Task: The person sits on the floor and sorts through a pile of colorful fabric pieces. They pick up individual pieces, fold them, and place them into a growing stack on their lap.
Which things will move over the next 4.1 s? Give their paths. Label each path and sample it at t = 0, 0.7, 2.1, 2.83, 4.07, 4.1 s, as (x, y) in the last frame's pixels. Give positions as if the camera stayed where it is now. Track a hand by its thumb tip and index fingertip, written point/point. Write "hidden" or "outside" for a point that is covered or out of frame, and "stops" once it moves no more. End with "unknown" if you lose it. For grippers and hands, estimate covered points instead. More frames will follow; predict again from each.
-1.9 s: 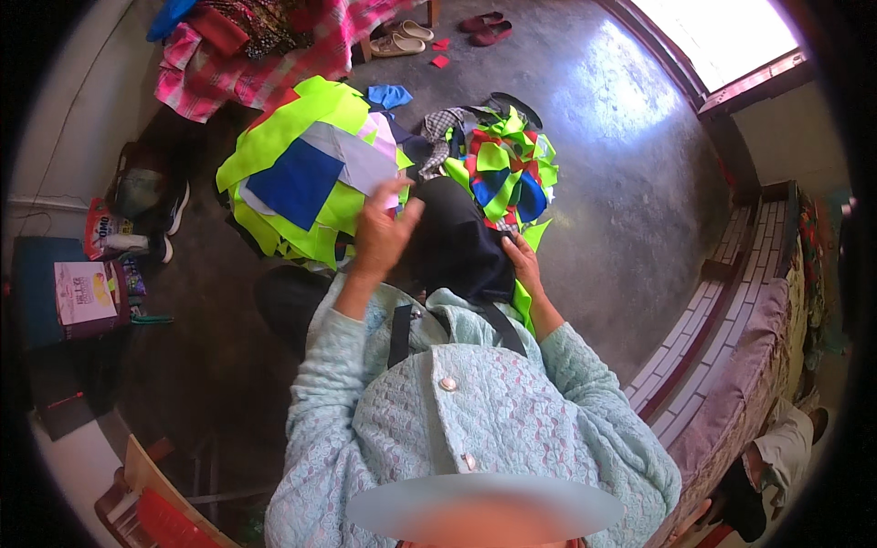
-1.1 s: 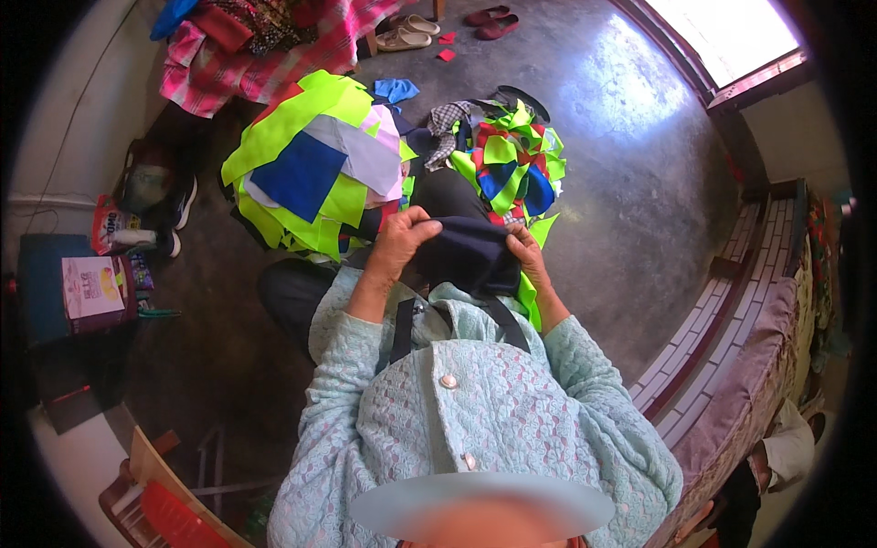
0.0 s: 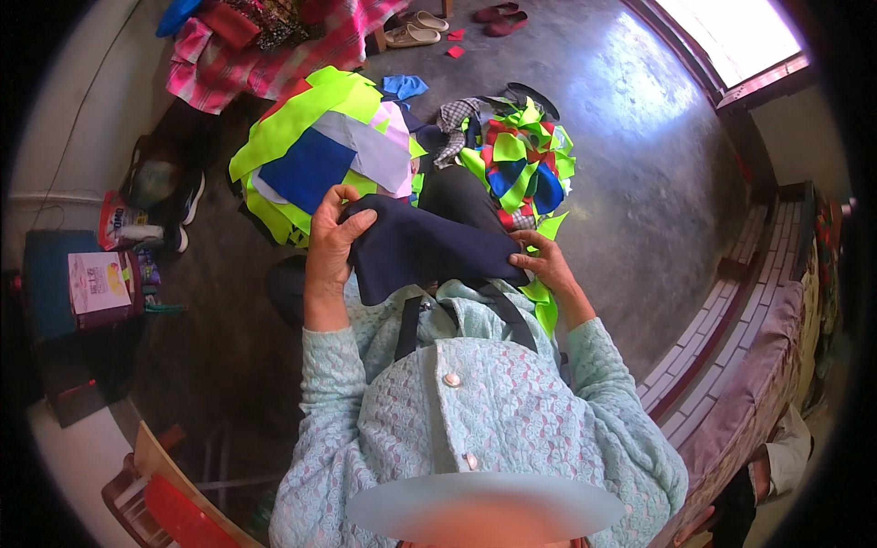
long navy fabric piece: (432, 249) (410, 216) (359, 167) stops
neon green fabric piece: (543, 304) (543, 304) (460, 246) (251, 95) (339, 117) (339, 117)
left hand: (373, 214)/(358, 198) (310, 240)/(292, 219) (454, 232)/(459, 222) (257, 89)/(264, 81) (369, 153)/(362, 118) (369, 153)/(362, 118)
right hand: (509, 259)/(510, 239) (498, 163)/(499, 156) (474, 170)/(468, 173) (471, 222)/(481, 188) (514, 220)/(509, 219) (516, 224)/(512, 223)

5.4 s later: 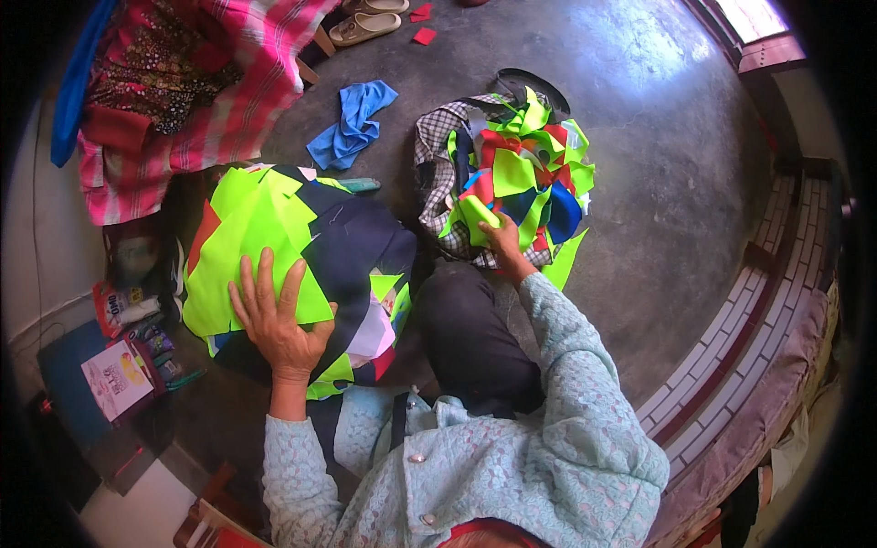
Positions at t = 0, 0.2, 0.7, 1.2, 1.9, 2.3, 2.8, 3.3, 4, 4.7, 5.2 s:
neon green fabric piece: (478, 215) (479, 221) (493, 191) (548, 183) (459, 331) (446, 314) (274, 348) (224, 284) (217, 299) (214, 312) (214, 312)
neon green fabric piece: hidden hidden hidden (517, 273) (464, 384) (455, 387) (446, 394) (446, 391) (450, 390) (446, 378) (313, 466)
right hand: (477, 224)/(491, 214) (498, 205)/(498, 204) (514, 177)/(511, 183) (563, 221)/(543, 195) (484, 327)/(470, 312) (466, 336)/(459, 325) (458, 346)/(449, 336) (457, 343)/(449, 334) (466, 339)/(459, 328) (487, 343)/(467, 294) (500, 325)/(484, 284)

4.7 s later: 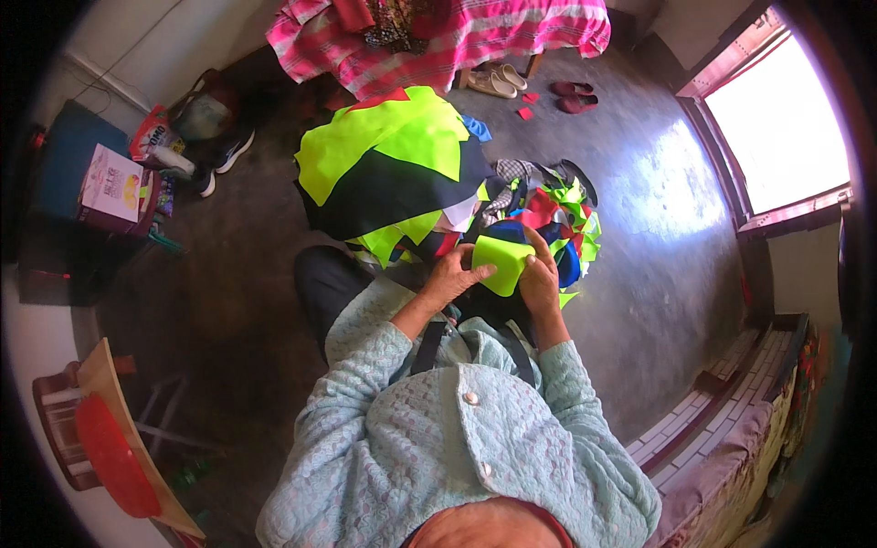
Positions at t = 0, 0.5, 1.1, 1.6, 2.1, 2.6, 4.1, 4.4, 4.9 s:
neon green fabric piece: (500, 263) (451, 200) (379, 178) (389, 189) stops
blue fabric piece: (507, 233) (507, 233) (507, 233) (507, 233) (507, 233) (507, 233) (494, 262) (421, 91) (407, 110)
left hand: (492, 267)/(483, 253) (455, 200)/(459, 184) (386, 202)/(377, 192) (417, 243)/(417, 246) (410, 153)/(398, 126) (410, 158)/(399, 130) (496, 253)/(500, 240) (415, 85)/(410, 73) (400, 135)/(401, 126)
right hand: (530, 258)/(525, 229) (541, 251)/(538, 226) (530, 250)/(527, 238) (531, 252)/(529, 240) (557, 264)/(551, 250) (556, 286)/(555, 278) (514, 259)/(513, 243) (516, 272)/(523, 248) (517, 290)/(522, 263)

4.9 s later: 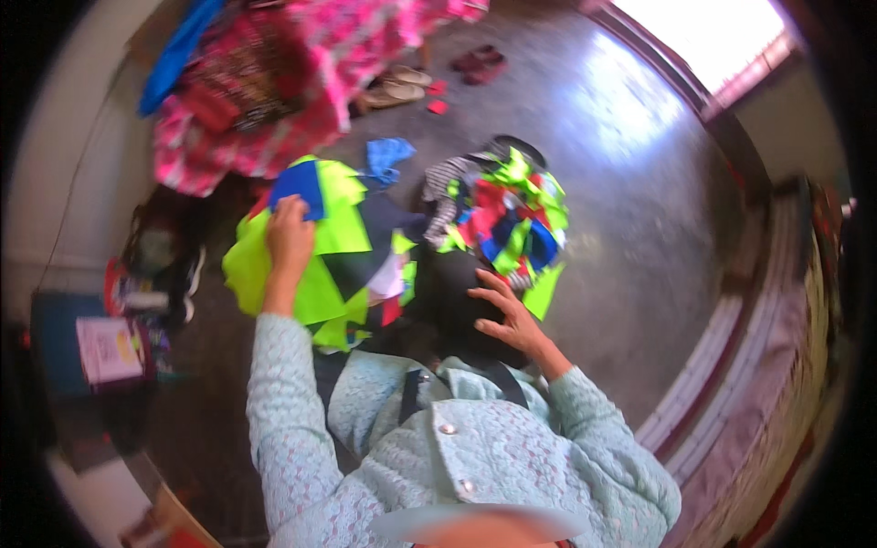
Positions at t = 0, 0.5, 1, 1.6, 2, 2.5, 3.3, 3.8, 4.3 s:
pointed neon green fabric scrap: (548, 285) (548, 285) (548, 285) (547, 278) (545, 189) (509, 190) (558, 172) (523, 233) (477, 304)
neon green fabric piece: hidden hidden hidden hidden hidden hidden (552, 173) (504, 229) (467, 283)
left hand: (304, 217)/(300, 209) (310, 219)/(296, 218) (304, 228)/(293, 224) (296, 232)/(287, 232) (299, 233)/(288, 233) (309, 232)/(298, 228) (320, 218)/(306, 216) (322, 209)/(295, 193) (390, 245)/(369, 222)
right hand: (479, 324)/(475, 292) (541, 305)/(538, 306) (537, 308)/(555, 308) (539, 309)/(554, 305) (530, 224)/(545, 216) (521, 216)/(521, 205) (564, 176)/(566, 169) (517, 219)/(510, 209) (474, 277)/(469, 275)

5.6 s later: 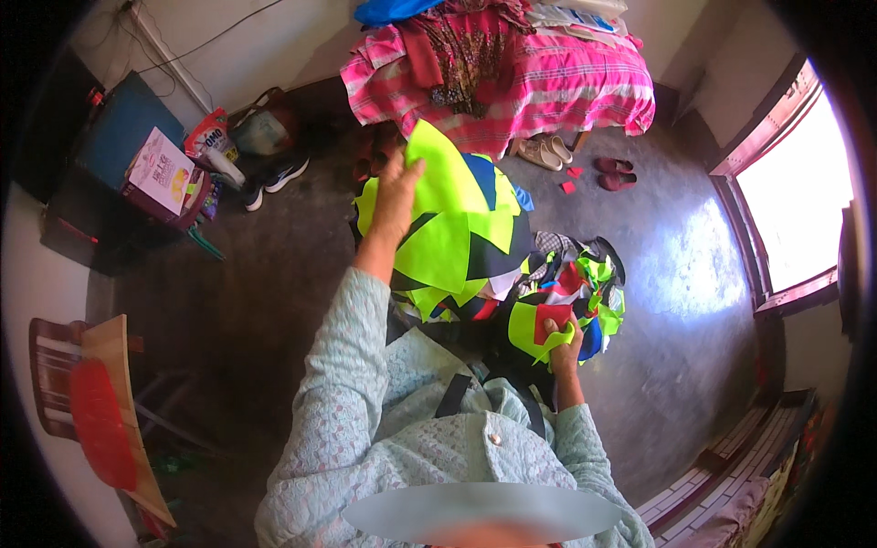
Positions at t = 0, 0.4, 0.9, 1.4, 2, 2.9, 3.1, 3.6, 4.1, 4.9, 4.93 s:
neon green fabric piece: (441, 170) (428, 183) stops
neon green fabric piece: (525, 329) (528, 328) (527, 327) (526, 323) (462, 268) (400, 230) stops
small red fabric piece: (552, 322) (555, 322) (555, 323) (557, 323) (559, 320) (561, 319) (561, 321) (557, 322) (549, 328) (499, 278) (494, 269)
left hand: (425, 163)/(428, 148) (392, 181)/(393, 158) (492, 259)/(489, 250) (524, 322)/(526, 318) (458, 263)/(463, 245) (393, 246)/(377, 231) (394, 246)/(376, 223) (442, 275)/(427, 255) (537, 323)/(533, 312) (487, 276)/(485, 277) (482, 271)/(480, 272)
right hand: (547, 321)/(553, 312) (549, 320)/(557, 312) (555, 320)/(556, 313) (562, 316)/(557, 311) (562, 315)/(558, 313) (565, 314)/(561, 320) (565, 314)/(561, 319) (561, 317)/(560, 311) (552, 322)/(548, 321) (539, 328)/(546, 326) (539, 328)/(546, 326)

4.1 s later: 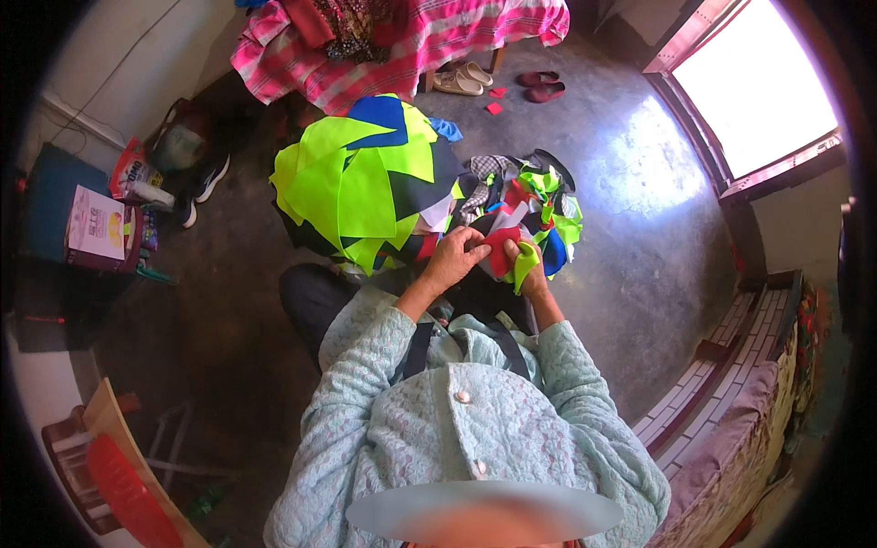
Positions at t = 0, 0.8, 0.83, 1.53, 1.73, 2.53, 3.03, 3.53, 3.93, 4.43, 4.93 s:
pointed neon green fabric scrap: (525, 263) (503, 265) (503, 264) (503, 264) (503, 265) (507, 264) (514, 262) (550, 291) (528, 306) stops
small red fabric piece: (502, 249) (428, 211) (420, 203) (394, 203) (394, 204) (402, 189) stops
light gray fabric piece: (488, 263) (478, 245) (477, 244) (480, 241) (479, 242) (479, 241) (480, 247) (493, 254) (496, 234) (430, 122) (401, 157)
left hand: (486, 248)/(480, 237) (415, 211)/(413, 214) (408, 208)/(406, 210) (380, 199)/(372, 187) (380, 203)/(375, 192) (387, 194)/(382, 185) (472, 272)/(448, 251) (463, 277)/(461, 273) (489, 222)/(492, 210) (402, 144)/(398, 123) (358, 167)/(354, 162)
right hand: (502, 242)/(499, 242) (491, 251)/(497, 248) (491, 251)/(498, 248) (491, 251)/(499, 248) (492, 250)/(499, 248) (494, 250)/(501, 248) (506, 245)/(511, 244) (544, 272)/(540, 269) (514, 289)/(514, 294) (508, 283)/(509, 288) (509, 280)/(510, 288)

